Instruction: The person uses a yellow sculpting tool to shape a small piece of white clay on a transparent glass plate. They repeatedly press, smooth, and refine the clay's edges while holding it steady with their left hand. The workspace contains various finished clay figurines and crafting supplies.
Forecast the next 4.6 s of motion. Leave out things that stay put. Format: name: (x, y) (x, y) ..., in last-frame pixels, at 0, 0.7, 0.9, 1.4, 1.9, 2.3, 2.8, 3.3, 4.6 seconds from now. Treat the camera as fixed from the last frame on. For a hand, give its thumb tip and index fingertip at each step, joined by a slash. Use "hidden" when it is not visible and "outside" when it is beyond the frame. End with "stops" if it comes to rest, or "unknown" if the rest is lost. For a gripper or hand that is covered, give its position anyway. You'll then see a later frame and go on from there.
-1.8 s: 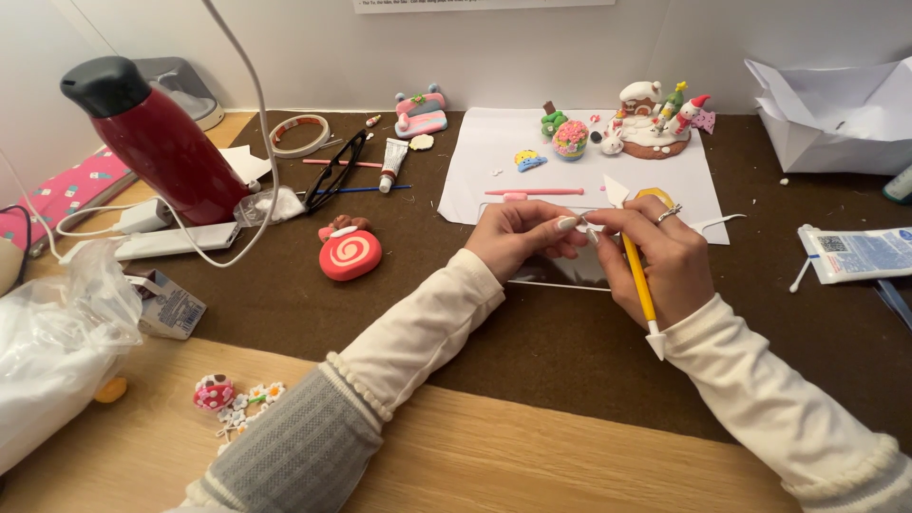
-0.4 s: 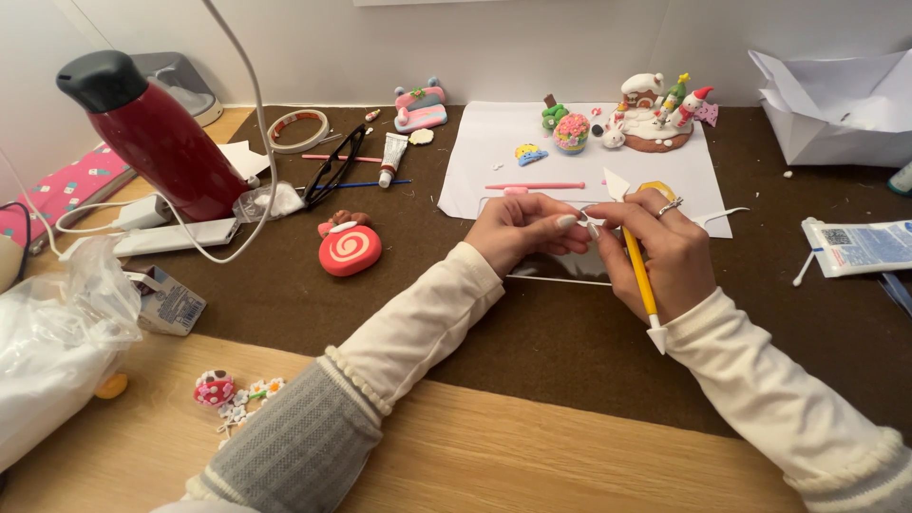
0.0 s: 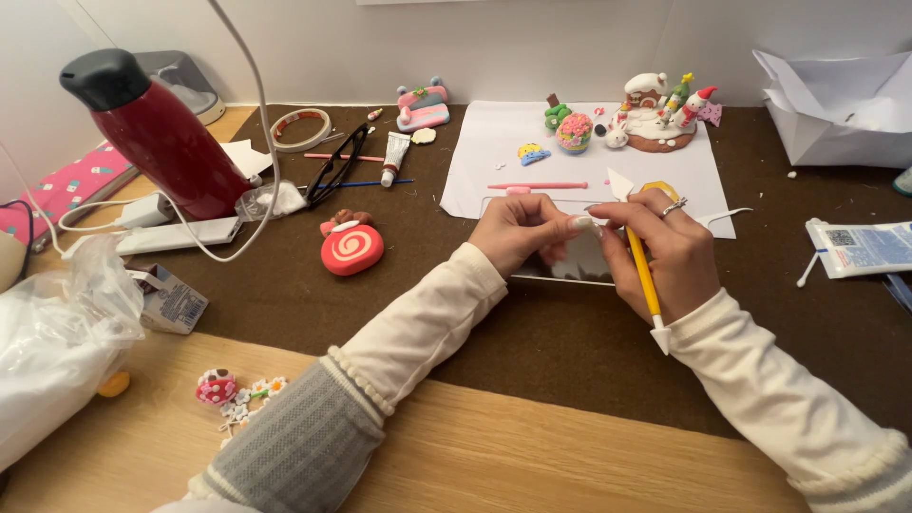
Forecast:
yellow sculpting tool with white tips: (641, 268) (641, 268) (641, 268) (642, 268) (640, 266) (634, 274) (636, 279) (631, 276) (663, 264)
left hand: (581, 226)/(570, 232) (568, 199)/(566, 223) (576, 219)/(564, 229) (577, 231)/(578, 212) (570, 204)/(575, 218) (583, 214)/(579, 242) (584, 226)/(582, 236) (582, 224)/(573, 239) (598, 234)/(591, 251)
right hand: (604, 228)/(597, 210) (605, 228)/(597, 210) (604, 228)/(597, 211) (602, 229)/(596, 210) (597, 231)/(594, 210) (594, 238)/(590, 226) (591, 237)/(587, 222) (579, 248)/(582, 224) (602, 220)/(594, 259)

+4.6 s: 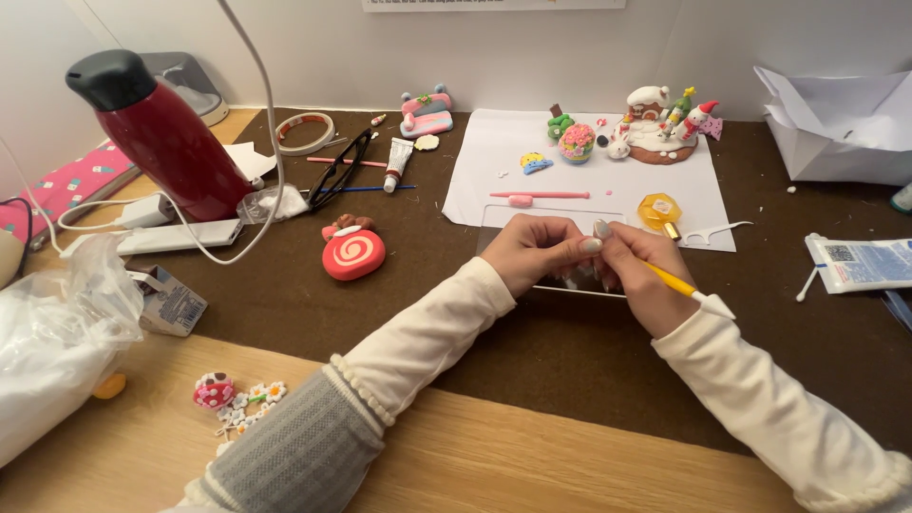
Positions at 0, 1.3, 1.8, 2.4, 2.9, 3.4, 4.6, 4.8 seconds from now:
yellow sculpting tool with white tips: (663, 275) (674, 248) (663, 261) (672, 253) (668, 257) (660, 265) (673, 233) (656, 252)
left hand: (599, 244)/(591, 261) (595, 253)/(592, 263) (602, 255)/(604, 264) (597, 253)/(600, 261) (597, 249)/(600, 259) (600, 254)/(599, 259) (596, 260)/(590, 268) (598, 265)/(598, 270)
right hand: (603, 230)/(595, 268) (619, 216)/(618, 237) (602, 229)/(606, 250) (617, 218)/(616, 246) (610, 223)/(610, 246) (605, 225)/(606, 246) (625, 206)/(620, 196) (599, 240)/(596, 226)

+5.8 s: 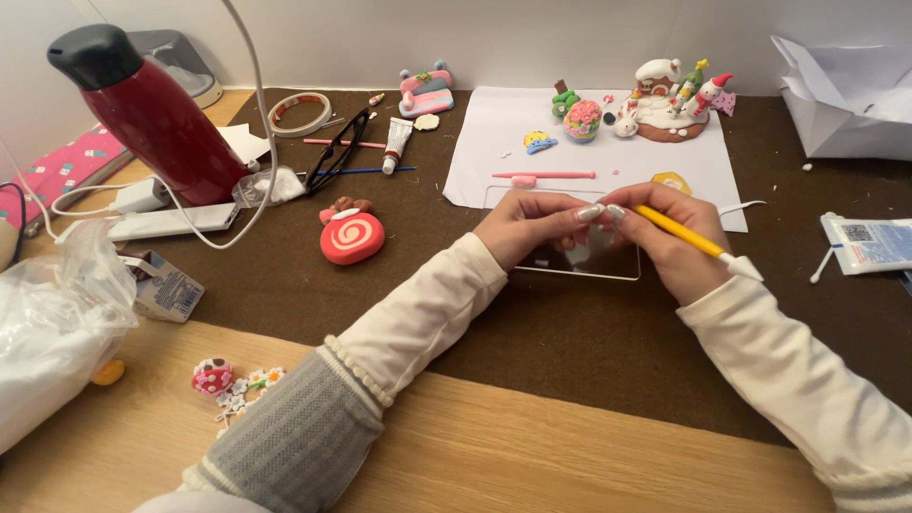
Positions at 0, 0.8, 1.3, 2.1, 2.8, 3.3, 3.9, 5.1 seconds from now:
yellow sculpting tool with white tips: (673, 228) (662, 236) (660, 241) (647, 238) (647, 239) (671, 226) (661, 235) (632, 278)
small piece of white clay: (600, 215) (600, 211) (601, 215) (579, 216) (570, 204) (600, 226) (606, 225) (588, 231)
left hand: (592, 213)/(602, 216) (593, 213)/(602, 202) (597, 224)/(601, 208) (562, 168)/(589, 203) (561, 183)/(563, 213) (590, 233)/(592, 224) (574, 239)/(577, 199) (580, 246)/(587, 214)
right hand: (613, 212)/(606, 200) (605, 227)/(599, 211) (601, 229)/(597, 218) (593, 243)/(590, 216) (594, 243)/(590, 218) (625, 214)/(620, 197) (630, 218)/(618, 201) (615, 260)/(609, 246)

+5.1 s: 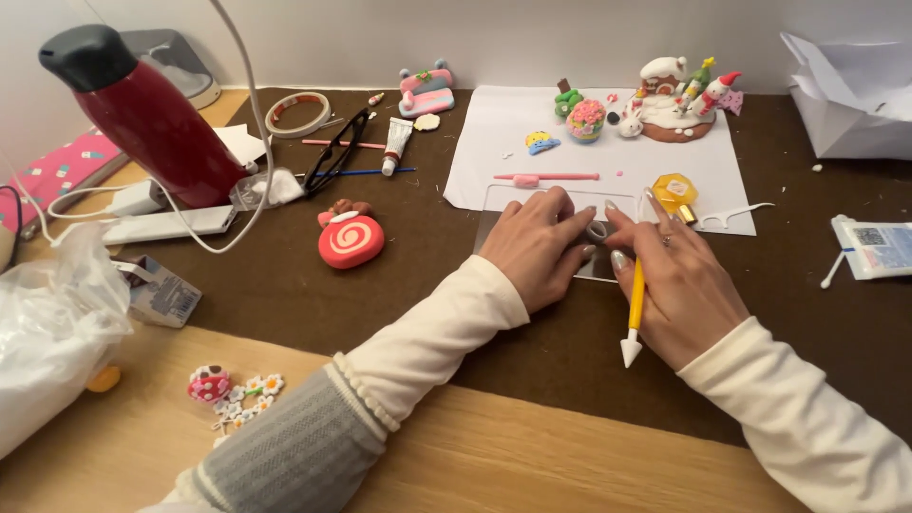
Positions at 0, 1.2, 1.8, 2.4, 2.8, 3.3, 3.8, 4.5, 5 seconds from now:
yellow sculpting tool with white tips: (638, 282) (720, 231) (681, 264) (660, 286) (668, 282) (661, 292) (684, 276) (723, 244) (731, 235)
left hand: (585, 249)/(592, 216) (584, 231)/(577, 231) (585, 244)/(580, 240) (580, 244)/(581, 236) (584, 242)/(581, 238) (585, 243)/(583, 240) (576, 251)/(610, 230) (593, 238)/(613, 227) (595, 250)/(587, 242)
right hand: (621, 265)/(615, 249) (655, 226)/(646, 216) (628, 251)/(626, 248) (617, 262)/(619, 263) (625, 259)/(623, 259) (622, 269)/(620, 271) (632, 261)/(624, 259) (644, 244)/(638, 244) (659, 231)/(655, 233)

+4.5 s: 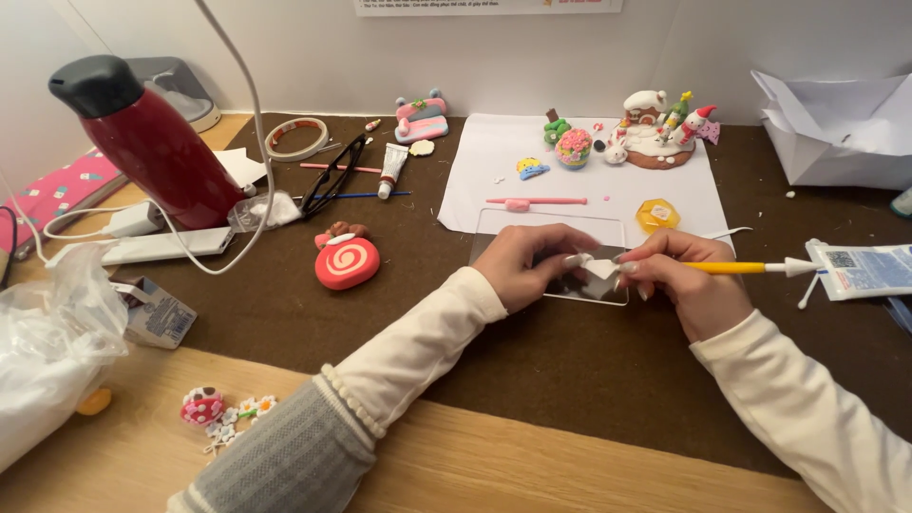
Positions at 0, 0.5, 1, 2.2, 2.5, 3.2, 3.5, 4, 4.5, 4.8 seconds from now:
yellow sculpting tool with white tips: (703, 268) (710, 259) (723, 256) (800, 226) (800, 224) (820, 217) (816, 216) (830, 215) (715, 255) (712, 256)
left hand: (579, 261)/(599, 251) (582, 273)/(574, 265) (567, 250)/(586, 248) (552, 243)/(562, 240) (572, 250)/(552, 257) (554, 232)/(544, 248) (566, 237)/(513, 250) (550, 225)/(542, 229) (589, 274)/(588, 264) (587, 269)/(594, 255)
right hand: (628, 267)/(623, 267) (642, 255)/(638, 257) (655, 250)/(650, 247) (719, 212)/(710, 199) (720, 215)/(710, 208) (741, 226)/(732, 229) (740, 227)/(733, 229) (748, 215)/(735, 215) (640, 256)/(626, 246) (637, 246)/(628, 238)

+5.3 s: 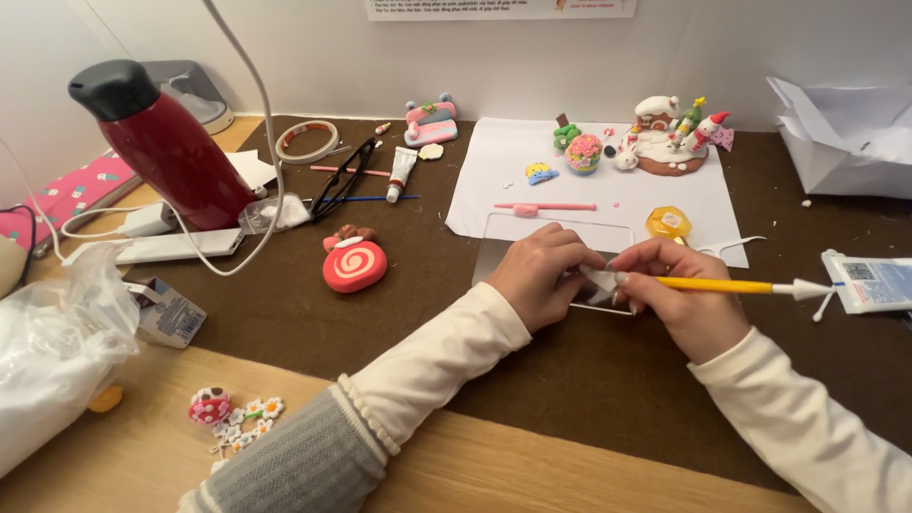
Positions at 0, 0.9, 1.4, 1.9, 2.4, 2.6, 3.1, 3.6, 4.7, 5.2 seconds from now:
yellow sculpting tool with white tips: (700, 285) (694, 296) (704, 280) (713, 281) (710, 288) (701, 302) (667, 326) (687, 322) (710, 306) (707, 313)
left hand: (588, 276)/(599, 265) (589, 259)/(599, 242) (589, 274)/(589, 263) (593, 280)/(587, 279) (590, 295)/(586, 280) (591, 276)/(591, 275) (592, 268)/(594, 276) (588, 264)/(584, 272) (595, 274)/(594, 286) (589, 272)/(597, 278)
right hand: (622, 280)/(619, 267) (620, 267)/(617, 245) (635, 267)/(630, 240) (641, 270)/(632, 242) (628, 280)/(624, 255) (625, 280)/(620, 259) (620, 280)/(612, 264) (624, 288)/(629, 257) (640, 274)/(647, 248) (633, 288)/(638, 267)

